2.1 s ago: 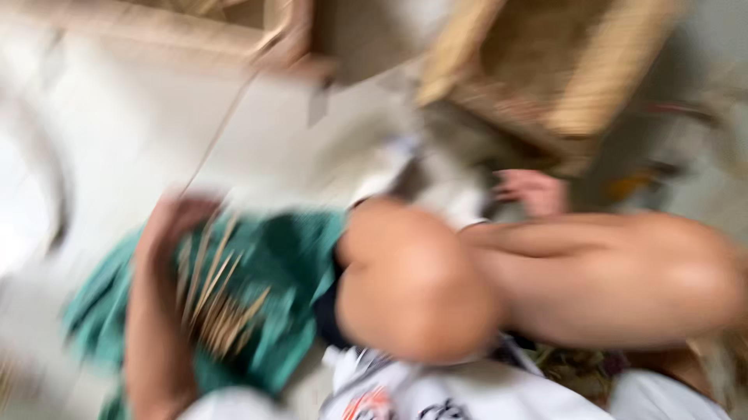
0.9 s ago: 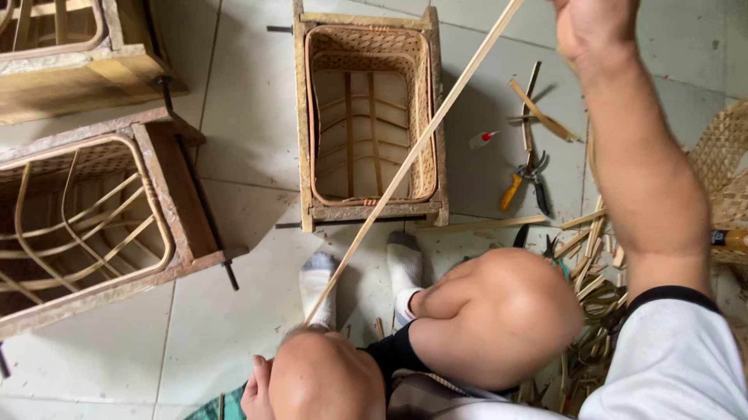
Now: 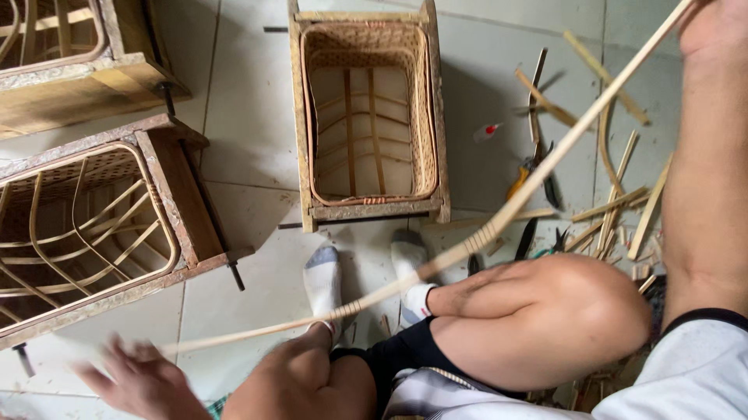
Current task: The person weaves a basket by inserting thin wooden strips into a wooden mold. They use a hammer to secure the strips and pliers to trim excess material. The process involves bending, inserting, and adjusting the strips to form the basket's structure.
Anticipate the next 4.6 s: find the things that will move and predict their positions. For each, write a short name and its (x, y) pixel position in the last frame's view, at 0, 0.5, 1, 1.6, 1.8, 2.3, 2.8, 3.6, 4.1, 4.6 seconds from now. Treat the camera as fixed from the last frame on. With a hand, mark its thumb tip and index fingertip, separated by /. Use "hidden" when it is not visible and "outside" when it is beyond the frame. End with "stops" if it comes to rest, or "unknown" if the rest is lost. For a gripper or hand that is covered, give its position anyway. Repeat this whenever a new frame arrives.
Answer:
long thin rattan strip: (390, 268) (419, 349) (422, 370) (392, 340) (394, 228) (361, 205) (362, 225) (362, 235) (357, 220) (373, 221)
left hand: (105, 353)/(85, 353) (151, 162)/(123, 123) (251, 217)/(279, 195) (257, 252)/(247, 222) (280, 134)/(235, 90) (300, 125)/(291, 78) (321, 169)/(310, 160) (422, 239)/(420, 235) (400, 231)/(416, 221) (351, 40)/(346, 43)

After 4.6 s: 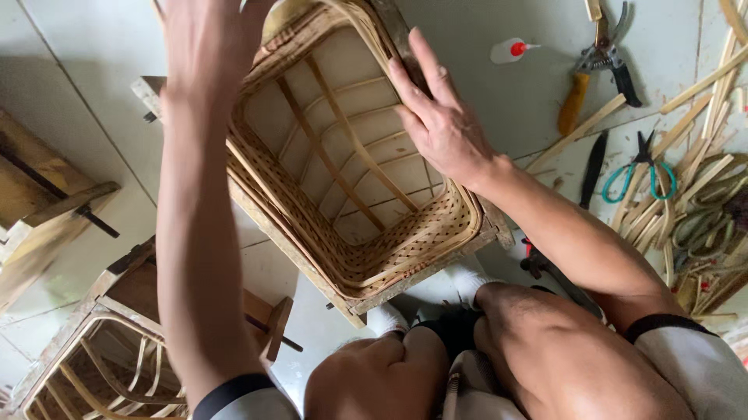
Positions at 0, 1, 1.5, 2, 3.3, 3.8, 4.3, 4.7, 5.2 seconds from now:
long thin rattan strip: (415, 264) (416, 261) (419, 263) (417, 265) (435, 251) (421, 257) stops
left hand: outside (291, 78)/(280, 76) (335, 48)/outside (269, 88)/(216, 63) (252, 132)/(232, 112) (250, 138)/(207, 108) (252, 134)/(193, 117) (244, 126)/(172, 115) (236, 131)/(179, 112)
right hand: (397, 106)/(390, 61) (378, 44)/outside unknown

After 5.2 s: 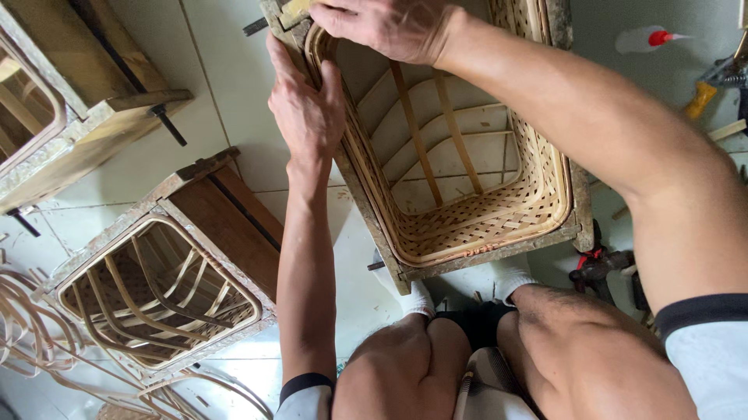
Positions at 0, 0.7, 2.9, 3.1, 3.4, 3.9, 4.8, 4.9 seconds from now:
long thin rattan strip: (479, 244) (498, 226) (474, 253) (473, 253) (468, 253) (453, 249) (477, 249) (479, 252)
pruning shears with orange and black handles: (725, 79) (725, 79) (725, 79) (725, 79) (725, 79) (725, 79) outside outside
left hand: (320, 61)/(270, 24) (318, 59)/(292, 45) (345, 21)/(359, 4) (346, 20)/(354, 1) (342, 19)/(352, 3) (326, 17)/(332, 5) (352, 17)/outside (353, 18)/(371, 4)
right hand: (336, 17)/(327, 9) (413, 258)/(398, 217) unknown

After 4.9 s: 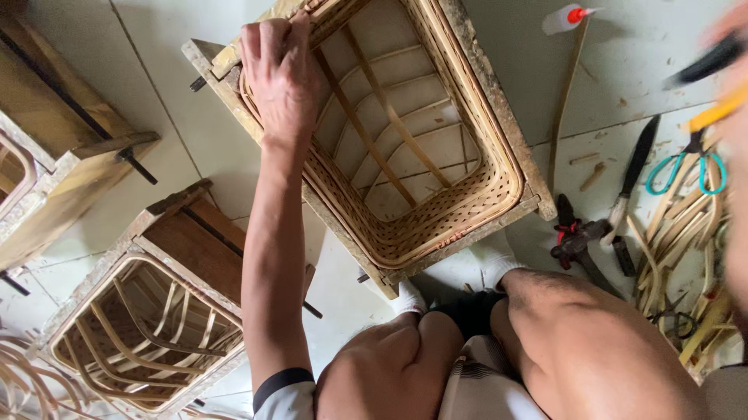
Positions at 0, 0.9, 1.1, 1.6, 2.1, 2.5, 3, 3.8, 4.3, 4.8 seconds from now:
pruning shears with orange and black handles: (715, 87) (374, 88) (372, 83) (383, 77) (690, 50) (651, 25) (641, 52) stops
left hand: (290, 33)/(303, 18) (298, 44)/(308, 9) (295, 44)/(308, 4) (303, 45)/(310, 8) (278, 46)/(312, 8) (323, 36)/(323, 30) (327, 45)/(311, 33) (335, 68)/(333, 49) (334, 66)/(334, 53) (343, 54)/(332, 51)
right hand: (707, 52)/(725, 13) (369, 118)/(382, 123) (374, 113)/(390, 117) (371, 96)/(386, 95) outside (624, 11)/outside (323, 24)/(358, 21) (337, 46)/(359, 46) (340, 44)/(361, 45) (339, 33)/(347, 32)

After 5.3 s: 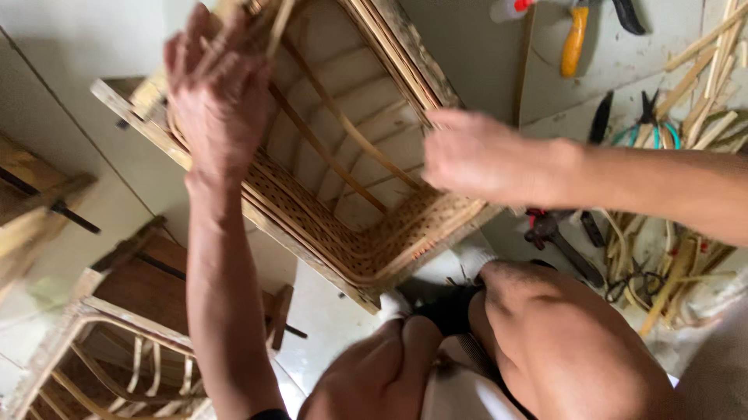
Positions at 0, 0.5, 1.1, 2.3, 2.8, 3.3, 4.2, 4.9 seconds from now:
long thin rattan strip: (418, 244) (425, 253) (417, 249) hidden hidden hidden (433, 248) (435, 240)
hammer with dark handle: (569, 253) (569, 253) (569, 253) (557, 246) (531, 233) (581, 222) (613, 163) (471, 234)
left hand: (261, 48)/(263, 54) (244, 91)/(249, 103) (234, 102)/(235, 95) unknown
right hand: (440, 166)/(452, 179) (469, 194)/(480, 194) (594, 161)/(591, 152) (543, 245)/(537, 226) (499, 255)/(479, 233) (544, 238)/(540, 214) (519, 185)/(520, 153) (423, 258)/(412, 241)

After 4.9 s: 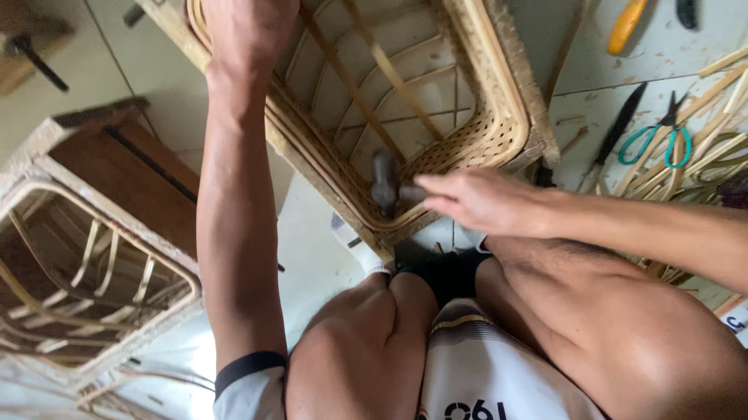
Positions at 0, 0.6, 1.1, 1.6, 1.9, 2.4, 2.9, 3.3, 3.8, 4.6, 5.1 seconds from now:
long thin rattan strip: (446, 190) (447, 186) (447, 186) (445, 181) (449, 182) (440, 188) (423, 200) (420, 205) (409, 202) (406, 210) (405, 213)
hammer with dark handle: (479, 196) (558, 13) outside outside outside outside stops
right hand: (428, 209)/(417, 191) outside/(506, 2) outside outside outside (367, 135)/(362, 113) (269, 147)/(271, 135) (271, 146)/(270, 144) (270, 133)/(266, 130) outside (425, 3)/outside

